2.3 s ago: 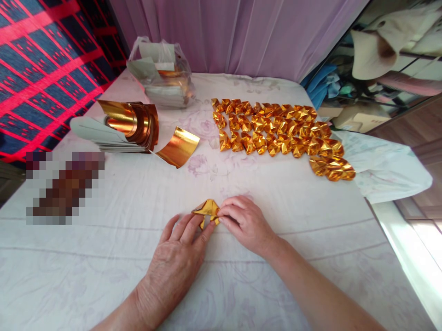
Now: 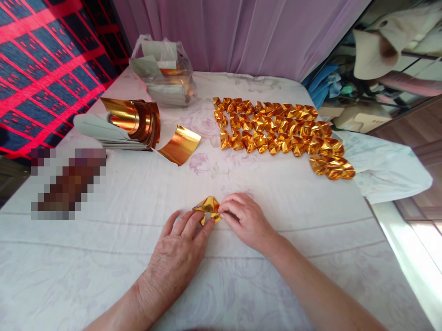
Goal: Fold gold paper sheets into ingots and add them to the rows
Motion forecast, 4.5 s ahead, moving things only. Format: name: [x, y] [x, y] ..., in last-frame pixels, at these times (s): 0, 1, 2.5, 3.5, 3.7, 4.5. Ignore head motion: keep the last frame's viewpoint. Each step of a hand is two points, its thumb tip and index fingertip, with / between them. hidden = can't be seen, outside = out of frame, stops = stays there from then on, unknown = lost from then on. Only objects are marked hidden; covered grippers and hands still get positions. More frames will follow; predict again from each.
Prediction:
left hand: [200, 236]/[214, 219] [191, 236]/[210, 226] [190, 217]/[199, 206] [204, 218]/[203, 210] [204, 216]/[202, 209] [198, 212]/[197, 212]
right hand: [222, 210]/[219, 214] [222, 210]/[219, 214] [220, 221]/[212, 210] [218, 221]/[215, 214] [217, 221]/[213, 214] [222, 212]/[218, 214]

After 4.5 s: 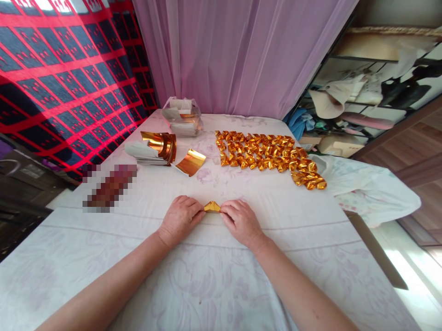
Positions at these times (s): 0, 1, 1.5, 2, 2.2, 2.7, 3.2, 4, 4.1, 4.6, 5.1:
left hand: [203, 212]/[202, 212] [207, 206]/[199, 211] [207, 207]/[199, 211] [207, 207]/[210, 206] [208, 207]/[211, 204] [208, 207]/[211, 204] [208, 207]/[211, 203] [209, 207]/[211, 202] [209, 207]/[212, 203] [199, 213]/[203, 211] [198, 214]/[204, 211]
right hand: [222, 212]/[218, 214] [223, 207]/[225, 213] [223, 208]/[214, 199] [223, 210]/[213, 202] [220, 211]/[213, 203] [218, 215]/[214, 202] [218, 213]/[214, 201] [228, 206]/[220, 202] [219, 200]/[215, 198] [210, 203]/[211, 199] [212, 199]/[211, 196]

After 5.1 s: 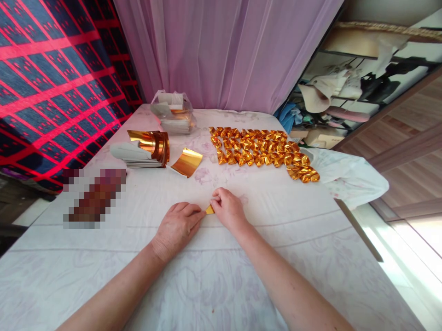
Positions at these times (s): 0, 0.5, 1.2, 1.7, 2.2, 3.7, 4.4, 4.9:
gold paper ingot: [209, 210] [209, 209] [213, 206] [214, 205] [217, 202] [219, 180] [219, 185] [219, 185]
left hand: [201, 218]/[206, 214] [202, 217]/[206, 214] [205, 214]/[207, 209] [205, 208]/[204, 207] [208, 201]/[206, 206] [210, 183]/[212, 180] [212, 183]/[213, 184] [212, 183]/[215, 185]
right hand: [213, 200]/[212, 197] [213, 208]/[213, 206] [223, 211]/[218, 206] [224, 208]/[217, 204] [227, 206]/[221, 201] [228, 182]/[223, 179] [229, 182]/[223, 186] [229, 182]/[224, 188]

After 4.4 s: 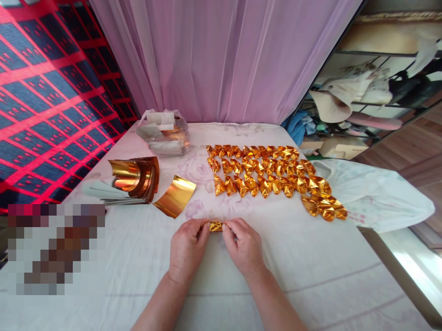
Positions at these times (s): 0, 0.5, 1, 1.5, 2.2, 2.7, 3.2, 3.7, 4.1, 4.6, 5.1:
gold paper ingot: [215, 226] [215, 228] [216, 227] [215, 228] [219, 229] [217, 229] [217, 228] [217, 227] [217, 219] [219, 219] [288, 202]
left hand: [206, 224]/[209, 223] [206, 225]/[210, 225] [206, 225]/[209, 229] [206, 226]/[208, 230] [208, 227]/[208, 234] [208, 226]/[210, 232] [208, 226]/[210, 232] [207, 225]/[209, 229] [205, 223]/[210, 215] stops
right hand: [227, 225]/[221, 227] [226, 225]/[221, 231] [227, 224]/[223, 231] [227, 226]/[223, 234] [229, 225]/[226, 235] [226, 226]/[225, 236] [228, 225]/[225, 233] [228, 226]/[225, 234] [226, 228]/[223, 225] [231, 225]/[229, 227] [296, 214]/[294, 212]

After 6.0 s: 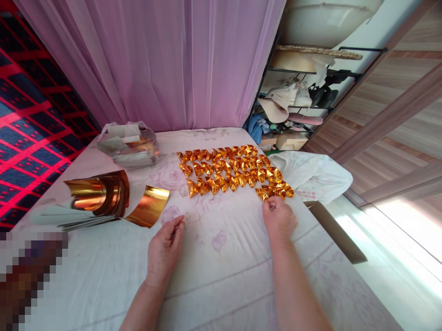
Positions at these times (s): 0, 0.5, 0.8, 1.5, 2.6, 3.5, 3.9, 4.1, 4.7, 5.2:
gold paper sheet with white back: [148, 207] [148, 207] [148, 207] [149, 205] [152, 204] [192, 229] [186, 231] [188, 223] [189, 233] [192, 245]
left hand: [182, 225]/[183, 218] [181, 225]/[183, 217] [181, 225]/[183, 218] [146, 223]/[149, 213] [149, 222]/[150, 218] [177, 226]/[174, 237] [166, 221]/[158, 209] [163, 220]/[154, 206] [182, 232]/[186, 227] [187, 237]/[184, 253]
right hand: [268, 203]/[267, 203] [266, 202]/[264, 201] [264, 201]/[265, 201] [257, 198]/[258, 201] [244, 201]/[245, 205] [211, 224]/[208, 219] [205, 234]/[197, 220] [204, 223]/[203, 220] [205, 243]/[197, 242] [205, 246]/[198, 252]

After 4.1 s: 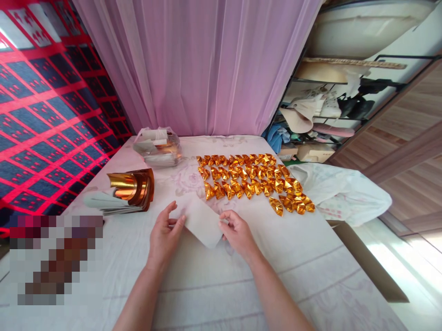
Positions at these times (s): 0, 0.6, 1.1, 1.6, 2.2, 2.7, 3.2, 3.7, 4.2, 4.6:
gold paper sheet with white back: [204, 222] [204, 232] [207, 243] [208, 238] [207, 239] [208, 241] [210, 238] [209, 242] [211, 245] [210, 245]
left hand: [183, 216]/[175, 202] [198, 230]/[201, 226] [203, 234]/[199, 250] [200, 230]/[203, 222] [199, 234]/[200, 228] [200, 234]/[203, 233] [202, 230]/[200, 216] [202, 232]/[201, 233] [202, 239]/[203, 241] [201, 239]/[202, 241]
right hand: [219, 224]/[218, 221] [219, 244]/[210, 242] [219, 246]/[212, 251] [216, 229]/[215, 232] [215, 230]/[212, 225] [216, 230]/[213, 224] [221, 224]/[223, 227] [221, 232]/[221, 233] [222, 233]/[219, 233] [219, 231]/[215, 225]

